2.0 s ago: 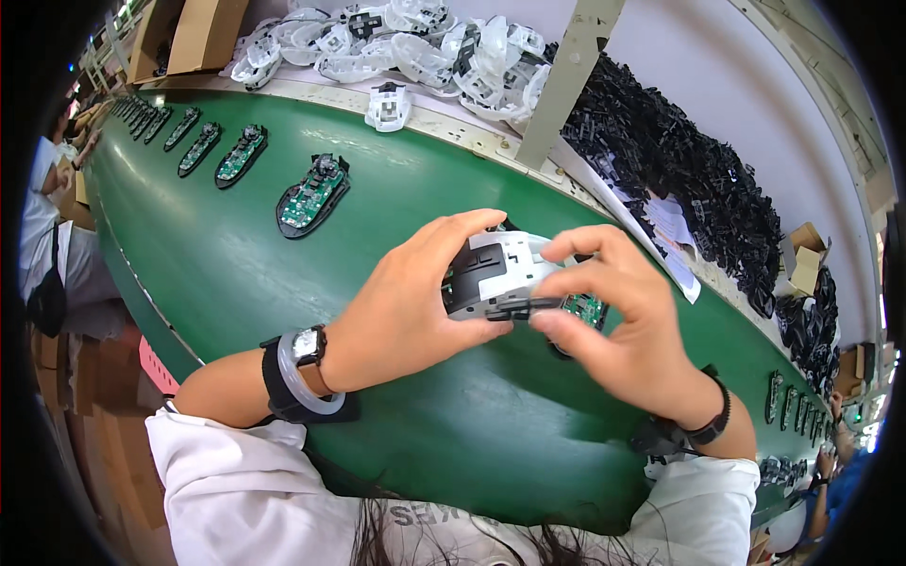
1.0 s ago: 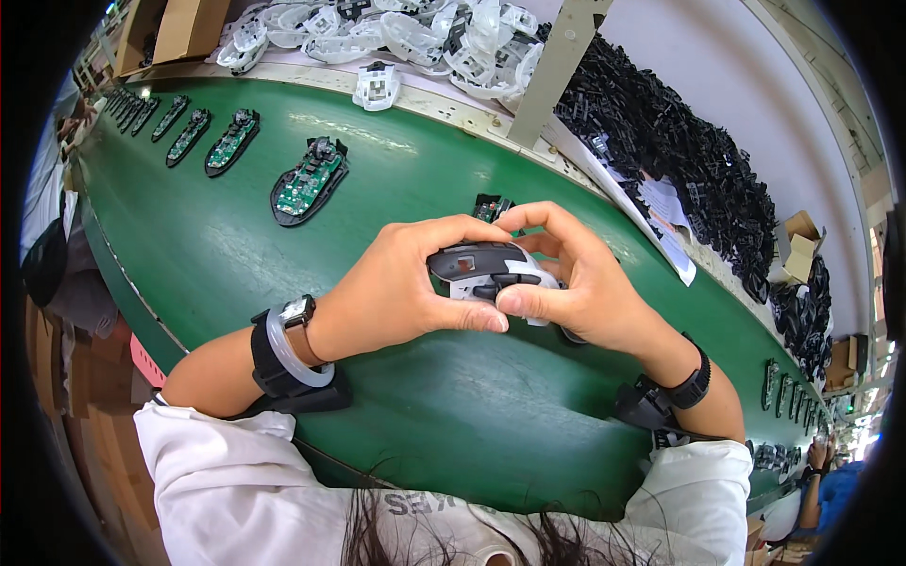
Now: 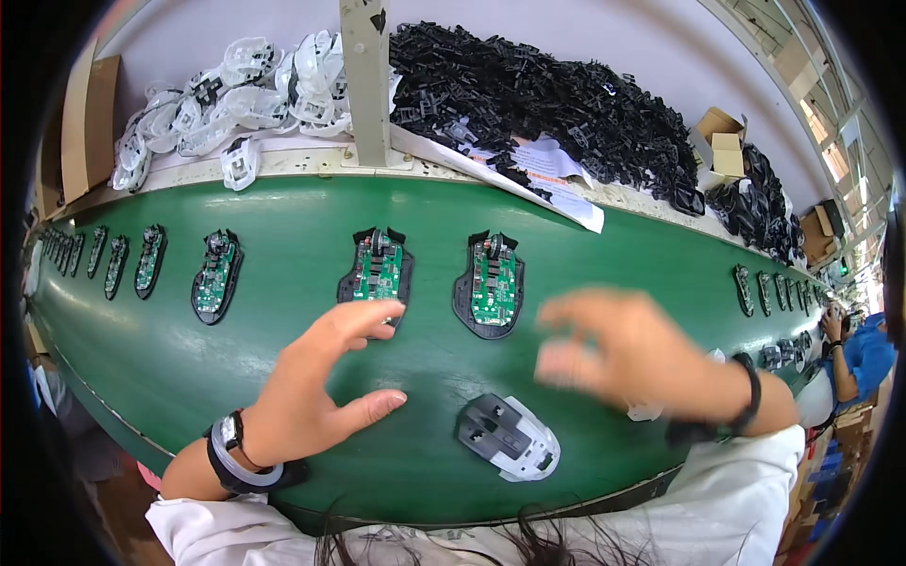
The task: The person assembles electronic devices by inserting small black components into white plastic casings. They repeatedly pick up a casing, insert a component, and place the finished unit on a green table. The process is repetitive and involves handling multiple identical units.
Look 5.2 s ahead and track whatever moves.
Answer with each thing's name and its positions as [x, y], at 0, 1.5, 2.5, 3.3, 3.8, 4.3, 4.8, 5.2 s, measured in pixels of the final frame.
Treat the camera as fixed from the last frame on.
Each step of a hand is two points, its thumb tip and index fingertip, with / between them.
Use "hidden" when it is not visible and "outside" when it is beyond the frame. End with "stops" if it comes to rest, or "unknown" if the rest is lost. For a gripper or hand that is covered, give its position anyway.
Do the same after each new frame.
white mouse casing with dark top: [239, 163] [297, 227] [336, 296] [318, 278] [321, 278] [328, 277] [314, 296] [345, 294]
left hand: [400, 403]/[396, 312] [263, 233]/[309, 219] [318, 270]/[350, 255] [312, 276]/[328, 231] [277, 256]/[320, 244] [309, 292]/[332, 248] [320, 324]/[340, 293] [340, 335]/[360, 281]
right hand: [548, 372]/[548, 322] [511, 165]/[511, 158] [521, 148]/[518, 136] [502, 119]/[502, 108] [581, 148]/[575, 137] [597, 183]/[596, 170] [616, 212]/[597, 183] [604, 204]/[589, 181]

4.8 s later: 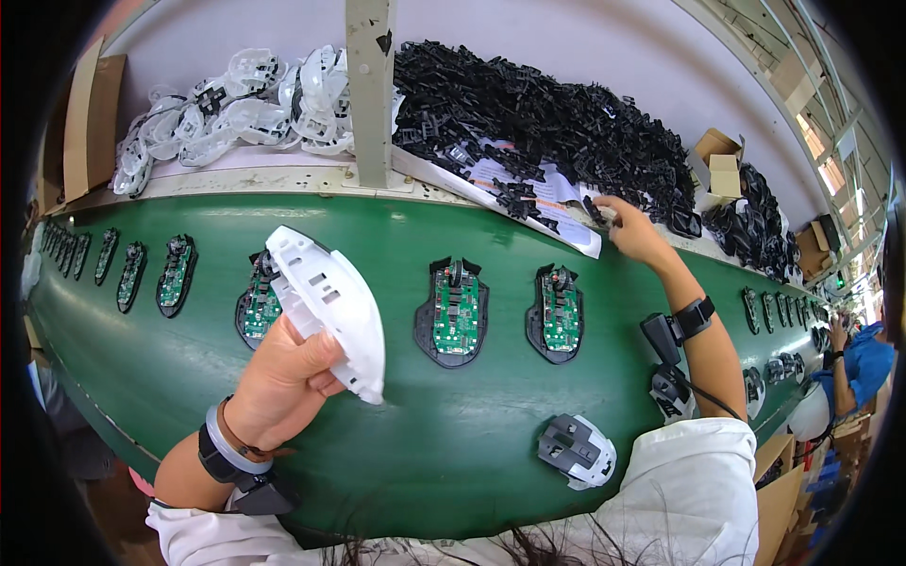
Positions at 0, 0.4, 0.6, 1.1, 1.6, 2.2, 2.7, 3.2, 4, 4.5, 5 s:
white mouse casing with dark top: [328, 311] [360, 310] [349, 311] [328, 326] [308, 329] [291, 330] [306, 332] [287, 344] [331, 345] [321, 301] [315, 279]
small black plastic insert: [597, 212] [590, 214] [599, 207] [382, 307] [370, 342] [367, 310] [370, 316] [351, 333] [356, 342] [332, 316] [324, 286]
left hand: [333, 342]/[350, 311] [355, 353]/[371, 299] [339, 354]/[378, 276] [373, 342]/[379, 293] [342, 319]/[379, 283] [357, 340]/[363, 272] [360, 341]/[364, 279] [357, 346]/[362, 284] [327, 352]/[351, 293] [305, 285]/[353, 267] [325, 330]/[356, 260]
right hand: [616, 233]/[596, 204] [604, 225]/[589, 202] [602, 210]/[594, 196] [400, 308]/[399, 289] [405, 346]/[394, 320] [399, 316]/[393, 295] [410, 328]/[400, 306] [399, 338]/[331, 315] [453, 333]/[432, 289] [538, 167]/[538, 157] [551, 226]/[551, 215]

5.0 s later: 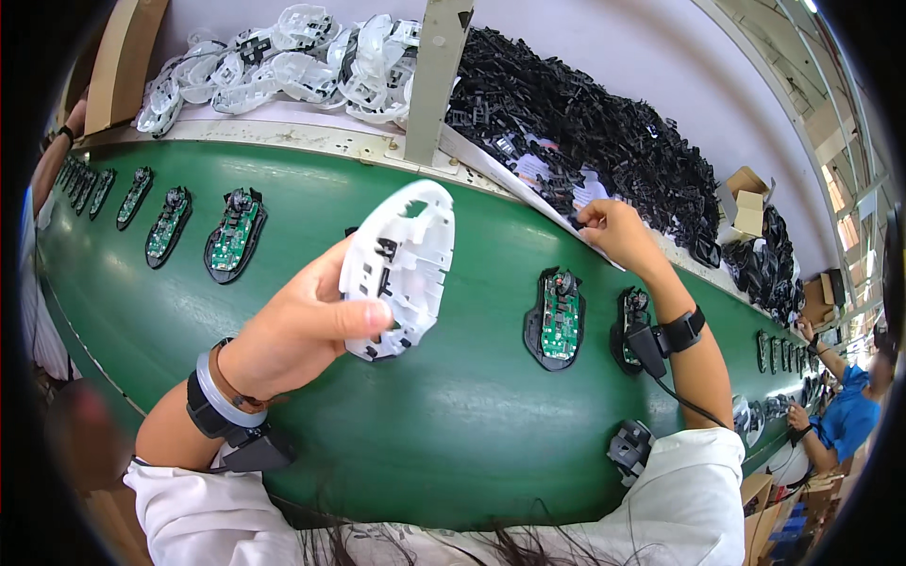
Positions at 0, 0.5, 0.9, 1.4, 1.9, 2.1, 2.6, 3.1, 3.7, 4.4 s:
white mouse casing with dark top: [398, 270] [389, 293] [364, 301] [366, 286] [566, 390] [556, 436] stops
white mouse casing with dark top: hidden hidden hidden hidden hidden hidden [364, 24] [373, 40] [401, 281] [406, 336]
black side-button piece: [578, 221] [600, 230] [407, 316] [411, 289] [549, 398] hidden hidden hidden hidden hidden
small black plastic insert: hidden hidden hidden hidden hidden hidden hidden [673, 208] [605, 248] [436, 329]
left hand: [389, 314]/[412, 245] [396, 337]/[390, 254] [418, 340]/[400, 254] [408, 325]/[376, 211] [428, 404]/[422, 268] [423, 363]/[424, 291] [389, 323]/[408, 287] [392, 39]/[371, 21] [391, 281]/[395, 236] [446, 356]/[477, 292]
right hand: [583, 234]/[585, 223] [599, 239]/[599, 223] [451, 325]/[431, 302] [429, 317]/[419, 245] [567, 424]/[595, 332] [598, 418]/[627, 348] [661, 231]/[662, 217] [677, 214]/[678, 202] [591, 263]/[581, 239] [452, 328]/[455, 307]

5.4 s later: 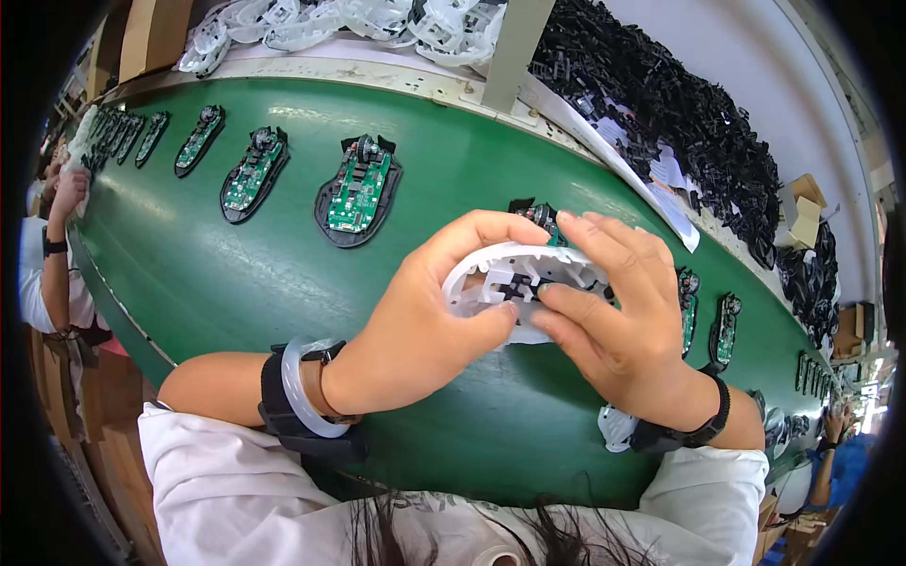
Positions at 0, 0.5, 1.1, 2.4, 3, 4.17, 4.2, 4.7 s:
white mouse casing with dark top: [524, 290] [538, 289] [530, 293] [507, 262] [504, 258] [492, 273] [494, 273] [500, 240]
small black plastic insert: [521, 289] [534, 284] [519, 294] [500, 273] hidden hidden hidden hidden
black side-button piece: hidden hidden hidden [592, 96] [562, 294] [500, 295] [498, 295] [505, 279]
left hand: [518, 313]/[533, 239] [515, 303]/[525, 230] [513, 306]/[528, 238] [477, 272]/[501, 229] [483, 308]/[507, 179] [476, 283]/[478, 209] [476, 283]/[478, 208] [503, 302]/[472, 142]
right hand: [557, 320]/[560, 295] [555, 318]/[564, 245] [550, 317]/[557, 229] [590, 106]/[590, 90] [599, 296]/[604, 256] [519, 302]/[536, 242] [516, 300]/[537, 229] [519, 290]/[556, 186]

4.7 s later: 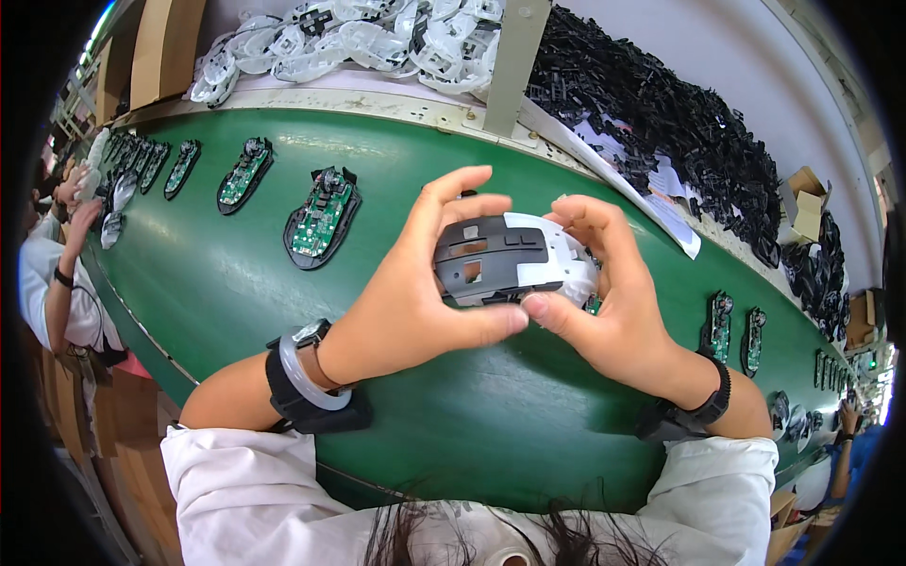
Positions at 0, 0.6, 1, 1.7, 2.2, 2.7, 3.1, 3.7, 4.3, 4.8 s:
white mouse casing with dark top: [512, 260] [588, 378] [653, 443] stops
white mouse casing with dark top: hidden hidden hidden [414, 46] [397, 167] [529, 305] [522, 313] [521, 311] [498, 318] [516, 310]
small black plastic insert: hidden hidden hidden [741, 210] [744, 219] [541, 318] [528, 312] [524, 309] [513, 314] [504, 319]
left hand: [517, 312]/[485, 178] [544, 412]/[571, 267] [437, 28]/[474, 13] [400, 61]/[423, 11] [340, 189]/[392, 138] [515, 292]/[533, 261] [522, 329]/[533, 258] [505, 326]/[533, 265] [514, 347]/[532, 306] [524, 362]/[536, 251]
right hand: [531, 301]/[558, 211] [599, 418]/[626, 323] [652, 438]/[679, 380] [738, 213]/[742, 202] [741, 229]/[733, 209] [563, 323]/[565, 307] [563, 336]/[554, 299] [553, 330]/[553, 262] [521, 366]/[503, 342] [655, 169]/[652, 152]

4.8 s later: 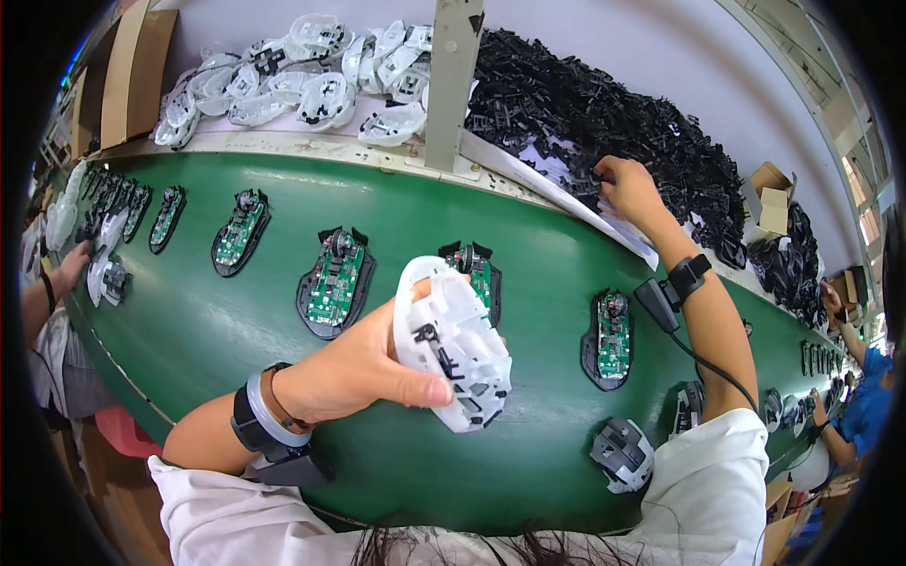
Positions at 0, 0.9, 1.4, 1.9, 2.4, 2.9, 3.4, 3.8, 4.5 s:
white mouse casing with dark top: [453, 344] [460, 333] [453, 341] [463, 349] [561, 432] [586, 457] stops
white mouse casing with dark top: [392, 125] [392, 125] [392, 125] [392, 125] [392, 125] [394, 124] [347, 210] [452, 313] [441, 329]
black side-button piece: [599, 177] [446, 364] [453, 365] [466, 367] hidden hidden hidden hidden hidden
small black plastic insert: hidden hidden hidden hidden hidden hidden [655, 221] [642, 216] [455, 326]
left hand: [457, 396]/[475, 283] [458, 399]/[470, 290] [462, 402]/[467, 298] [457, 395]/[458, 312] [479, 475]/[521, 372] [383, 143]/[384, 122] [333, 239]/[321, 227] [434, 412]/[421, 327] [442, 400]/[453, 299]
right hand: [604, 185]/[600, 169] [482, 371]/[468, 355] [490, 362]/[466, 334] [486, 380]/[461, 288] [573, 477]/[577, 376] [615, 405]/[615, 358] [662, 231]/[665, 226] [660, 233]/[662, 219] [497, 334]/[494, 312]

